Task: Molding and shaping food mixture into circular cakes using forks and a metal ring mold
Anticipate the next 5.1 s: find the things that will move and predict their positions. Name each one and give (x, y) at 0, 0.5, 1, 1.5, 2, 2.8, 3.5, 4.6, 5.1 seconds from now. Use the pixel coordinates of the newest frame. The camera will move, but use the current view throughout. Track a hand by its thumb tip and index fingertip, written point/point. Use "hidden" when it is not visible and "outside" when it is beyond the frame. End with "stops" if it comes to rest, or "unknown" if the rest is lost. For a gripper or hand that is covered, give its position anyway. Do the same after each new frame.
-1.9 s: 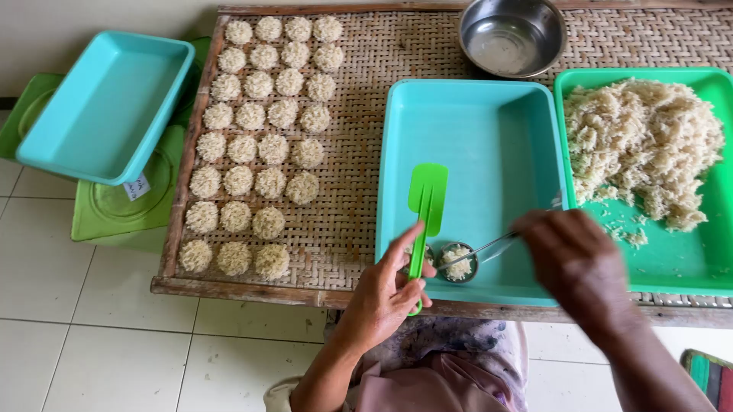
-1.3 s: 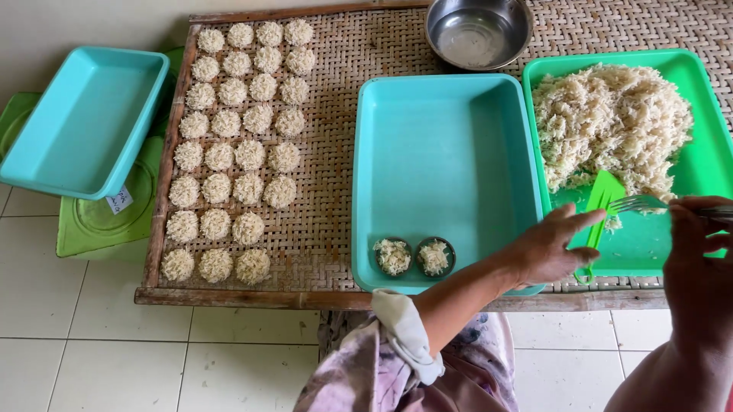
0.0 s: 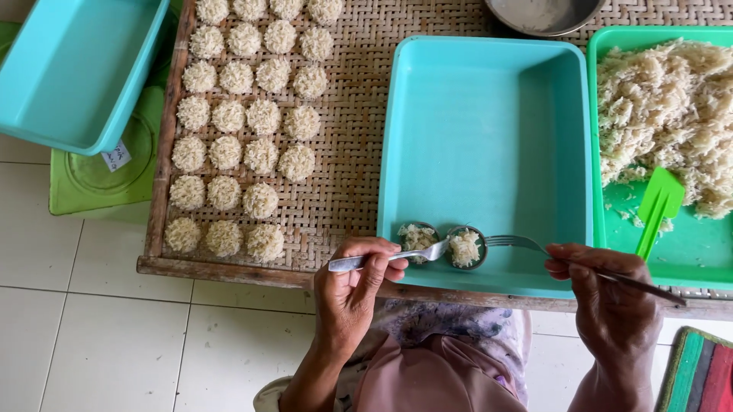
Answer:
metal fork: (389, 256) (397, 257) (412, 250) (419, 248) (418, 248) (423, 253) (409, 251) (418, 243) (415, 246)
metal fork: (578, 264) (592, 280) (547, 273) (538, 268) (542, 275) (529, 272) (542, 277) (529, 269) (548, 278)
left hand: (386, 260)/(391, 250) (390, 249)/(404, 242) (410, 244)/(422, 244) (419, 243)/(429, 243) (417, 242)/(426, 242) (418, 247)/(429, 247) (400, 246)/(416, 245) (413, 240)/(425, 240) (413, 241)/(425, 242)
right hand: (572, 271)/(584, 258) (608, 293)/(594, 282) (552, 276)/(560, 266) (543, 276)/(547, 270) (553, 278)/(555, 270) (533, 273)/(537, 265) (554, 276)/(556, 267) (537, 273)/(540, 261) (557, 279)/(561, 269)

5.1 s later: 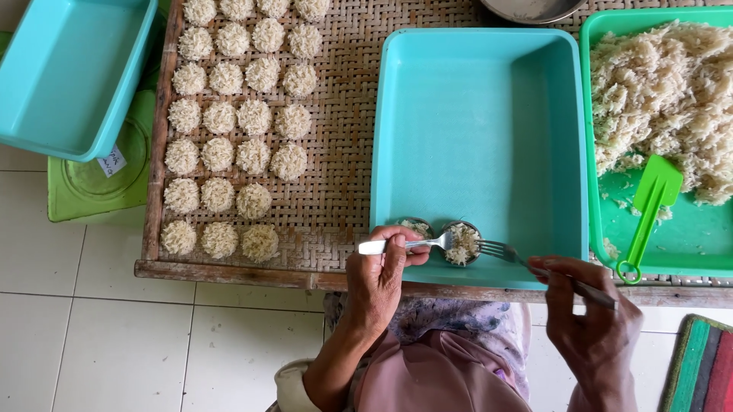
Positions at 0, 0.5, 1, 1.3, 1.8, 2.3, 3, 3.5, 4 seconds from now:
metal fork: (407, 244) (417, 246) (395, 248) (399, 249) (401, 251) (409, 248) (382, 249) (395, 252) (408, 244)
metal fork: (543, 271) (548, 268) (546, 274) (533, 271) (525, 261) (532, 269) (522, 261) (524, 255) (527, 261)
left hand: (405, 239)/(418, 238) (415, 241)/(426, 244) (388, 244)/(404, 241) (396, 244)/(406, 243) (393, 246)/(406, 246) (402, 244)/(413, 244) (372, 243)/(388, 243) (387, 247)/(400, 245) (401, 241)/(414, 239)
right hand: (552, 272)/(555, 262) (560, 271)/(563, 262) (554, 278)/(555, 272) (542, 272)/(538, 267) (536, 261)/(537, 253) (545, 271)/(546, 258) (536, 259)/(536, 254) (536, 254)/(538, 245) (534, 261)/(530, 252)

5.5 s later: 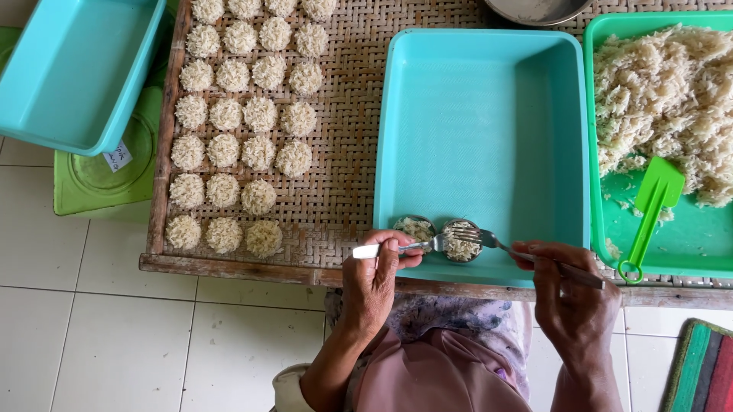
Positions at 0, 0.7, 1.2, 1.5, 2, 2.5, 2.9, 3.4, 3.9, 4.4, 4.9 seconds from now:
metal fork: (403, 248) (395, 248) (415, 250) (418, 252) (377, 242) (355, 251) (350, 253) (333, 255) (327, 256) (344, 256) (343, 257)
metal fork: (528, 257) (529, 254) (553, 264) (537, 268) (546, 266) (483, 241) (469, 244) (457, 210) (461, 224) (442, 237) (478, 222)
left hand: (395, 243)/(408, 242) (384, 242)/(401, 242) (411, 245)/(423, 245) (411, 246)/(423, 247) (364, 239)/(384, 235) (344, 248)/(361, 247) (340, 249)/(357, 246) (319, 252)/(339, 246) (313, 253)/(332, 250) (334, 252)/(349, 248) (338, 254)/(351, 251)
right hand: (539, 259)/(540, 249) (537, 256)/(534, 242) (563, 264)/(563, 256) (545, 271)/(536, 265) (561, 275)/(556, 261) (491, 242)/(489, 232) (477, 244)/(476, 235) (465, 211)/(461, 205) (469, 224)/(463, 216) (445, 243)/(436, 232) (487, 226)/(488, 207)

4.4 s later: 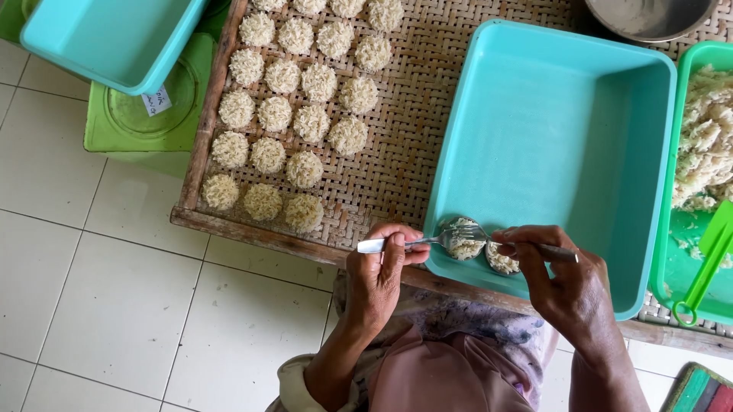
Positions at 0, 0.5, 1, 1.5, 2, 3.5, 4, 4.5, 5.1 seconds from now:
metal fork: (409, 243) (407, 244) (384, 246) (377, 245) (421, 242) (429, 242) (432, 244) (423, 241) (411, 244)
metal fork: (515, 243) (561, 234) (521, 196) (528, 207) (536, 234) (537, 251) (541, 249) (552, 256) (555, 252)
left hand: (401, 237)/(413, 235) (405, 240)/(415, 239) (364, 244)/(379, 241) (357, 242)/(374, 240) (418, 238)/(426, 233) (421, 236)/(433, 235) (429, 239)/(440, 237) (410, 237)/(426, 233) (404, 239)/(415, 237)
right hand: (517, 249)/(510, 236) (571, 240)/(575, 221) (538, 191)/(536, 184) (545, 208)/(541, 201) (540, 239)/(538, 222) (544, 261)/(543, 246) (541, 256)/(541, 245) (558, 263)/(561, 251) (570, 262)/(573, 246)

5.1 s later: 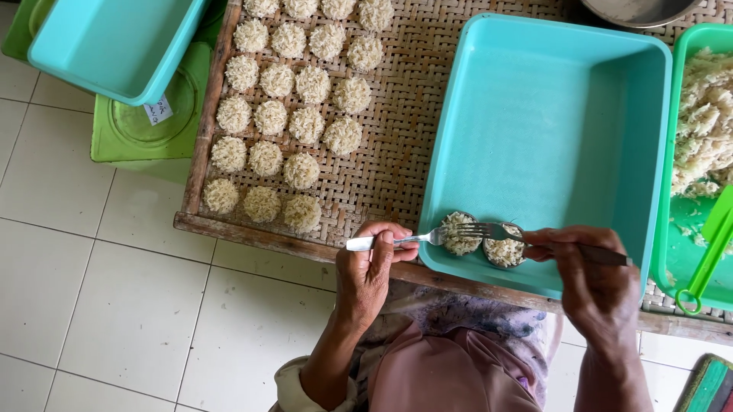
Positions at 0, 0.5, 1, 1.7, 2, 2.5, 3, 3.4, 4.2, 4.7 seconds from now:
metal fork: (399, 240) (400, 240) (406, 240) (411, 243) (389, 238) (402, 244) (403, 234) (386, 229) (384, 237) (381, 243)
metal fork: (542, 243) (542, 234) (544, 245) (543, 260) (541, 253) (541, 259) (539, 241) (537, 237) (514, 231) (518, 236)
left hand: (390, 235)/(403, 233) (393, 236)/(405, 235) (400, 236)/(411, 236) (404, 237)/(416, 237) (375, 232)/(390, 234) (394, 238)/(406, 237) (397, 228)/(408, 228) (378, 229)/(391, 225) (368, 233)/(382, 230) (376, 239)/(392, 235)
right hand: (557, 252)/(559, 236) (555, 236)/(557, 225) (550, 250)/(554, 238) (550, 269)/(556, 253) (552, 258)/(557, 246) (548, 270)/(551, 250) (543, 244)/(547, 236) (539, 241)/(540, 230) (523, 226)/(522, 219) (523, 235)/(524, 226)

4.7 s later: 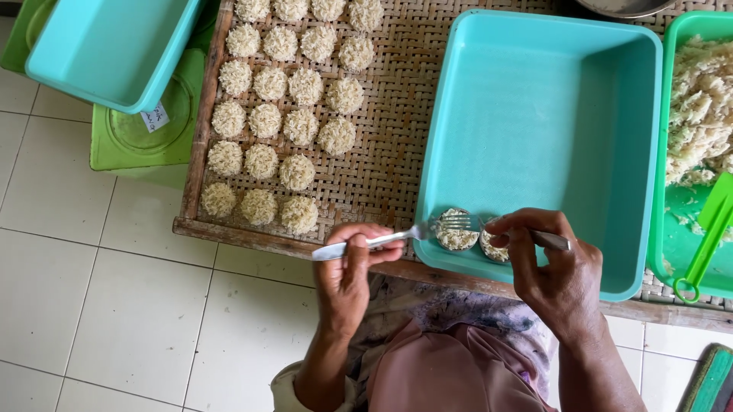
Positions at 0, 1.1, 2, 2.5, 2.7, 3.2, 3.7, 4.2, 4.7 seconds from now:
green plastic spatula: (715, 228) (715, 228) outside outside outside outside outside outside outside
metal fork: (370, 243) (492, 232) (570, 277) (615, 303) (610, 301) (697, 326) (712, 318) (722, 316) (714, 321)
metal fork: (506, 230) (528, 233) (689, 282) (611, 279) (608, 277) (712, 306) (727, 307) (731, 306) (725, 305)
left hand: (364, 239)/(381, 234) (520, 241)/(543, 254) (702, 291)/(703, 293) (625, 281)/(642, 276) (623, 281)/(638, 277) (730, 314)/(732, 313) outside/(716, 330) outside outside
right hand: (511, 229)/(511, 220) (543, 304)/(533, 278) outside (637, 214)/(628, 197) (644, 203)/(635, 198) outside outside outside outside

